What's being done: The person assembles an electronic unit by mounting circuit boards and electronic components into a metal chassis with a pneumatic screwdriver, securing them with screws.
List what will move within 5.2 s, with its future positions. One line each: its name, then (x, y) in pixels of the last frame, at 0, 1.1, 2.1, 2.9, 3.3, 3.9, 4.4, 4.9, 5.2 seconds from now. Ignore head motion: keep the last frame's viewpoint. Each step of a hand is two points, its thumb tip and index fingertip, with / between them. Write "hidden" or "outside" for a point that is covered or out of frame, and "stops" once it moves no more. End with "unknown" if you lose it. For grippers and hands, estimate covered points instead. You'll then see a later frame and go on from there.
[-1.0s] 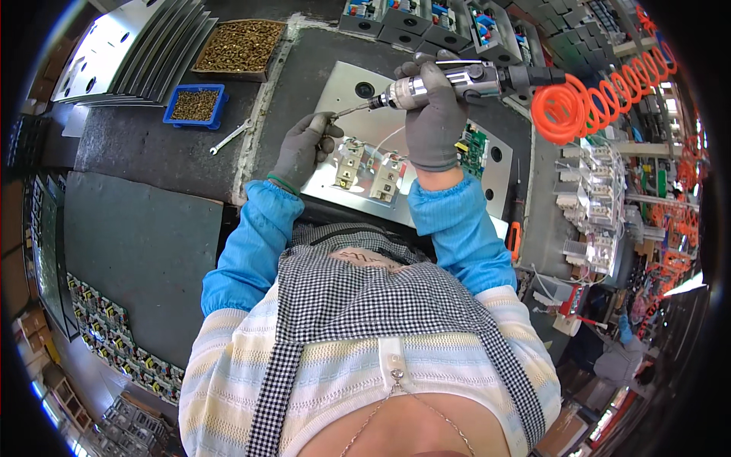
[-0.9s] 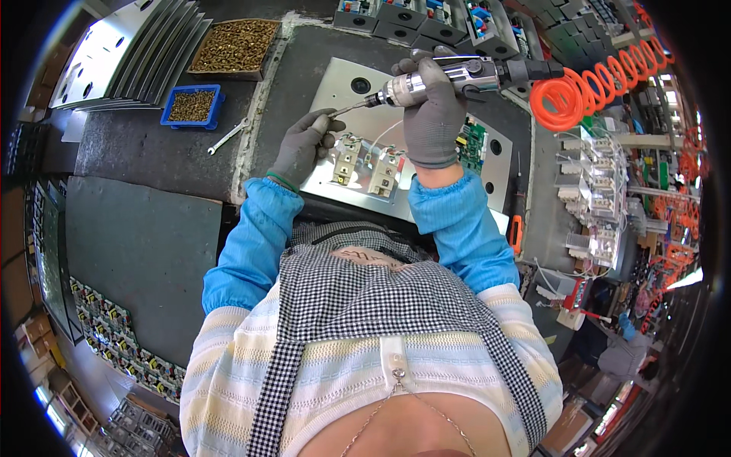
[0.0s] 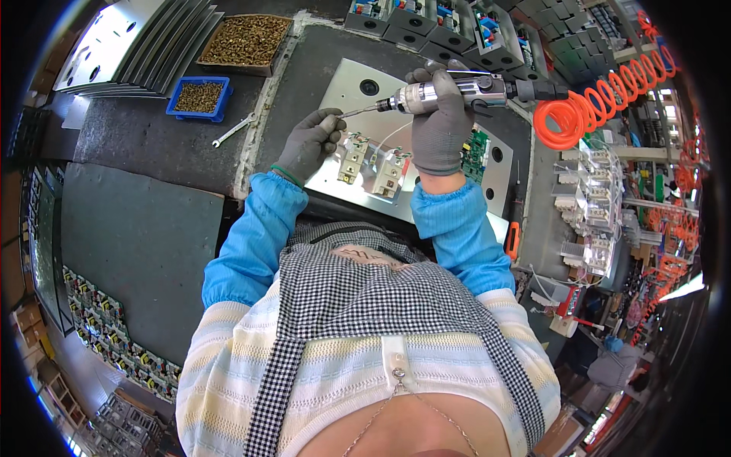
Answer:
silver pneumatic screwdriver with orange coiled hose: (466, 90) (522, 131) (480, 198) (518, 187) (514, 178) (508, 156) (491, 146) (491, 141) (517, 157)
left hand: (332, 118)/(339, 114) (327, 125)/(337, 113) (303, 135)/(319, 123) (380, 189)/(393, 197) (381, 176)/(394, 195) (394, 194)/(402, 191) (388, 174)/(400, 180) (380, 176)/(389, 182) (375, 173)/(387, 181)
right hand: (442, 76)/(449, 65) (497, 111)/(516, 95) (436, 208)/(450, 176) (507, 181)/(517, 154) (509, 168)/(512, 148) (487, 143)/(506, 129) (459, 134)/(479, 120) (456, 134)/(471, 117) (491, 142)/(508, 123)

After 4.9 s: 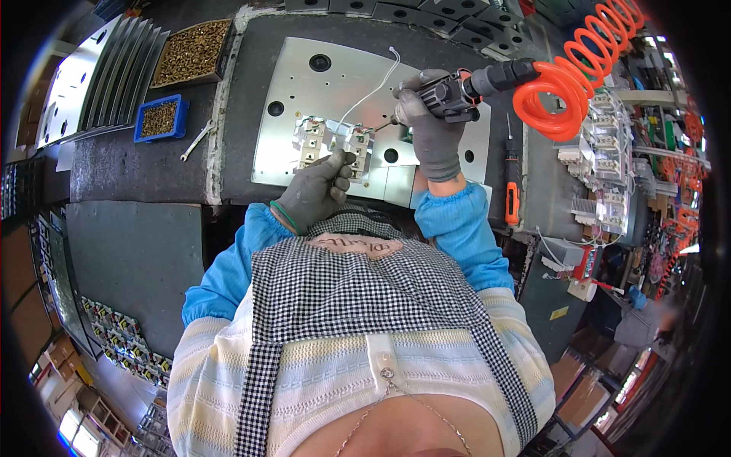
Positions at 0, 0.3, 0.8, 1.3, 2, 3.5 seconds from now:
silver pneumatic screwdriver with orange coiled hose: (448, 96) (477, 109) (443, 115) (354, 125) (307, 141) (503, 120)
left hand: (338, 157)/(351, 162) (332, 155)/(347, 160) (312, 160)/(329, 175) (289, 186)/(298, 192) (299, 199)/(298, 202) (276, 104)/(267, 89)
right hand: (402, 96)/(418, 73) (439, 98)/(458, 70) (419, 108)/(423, 78) (314, 130)/(324, 91) (264, 179)/(260, 144) (497, 134)/(510, 128)

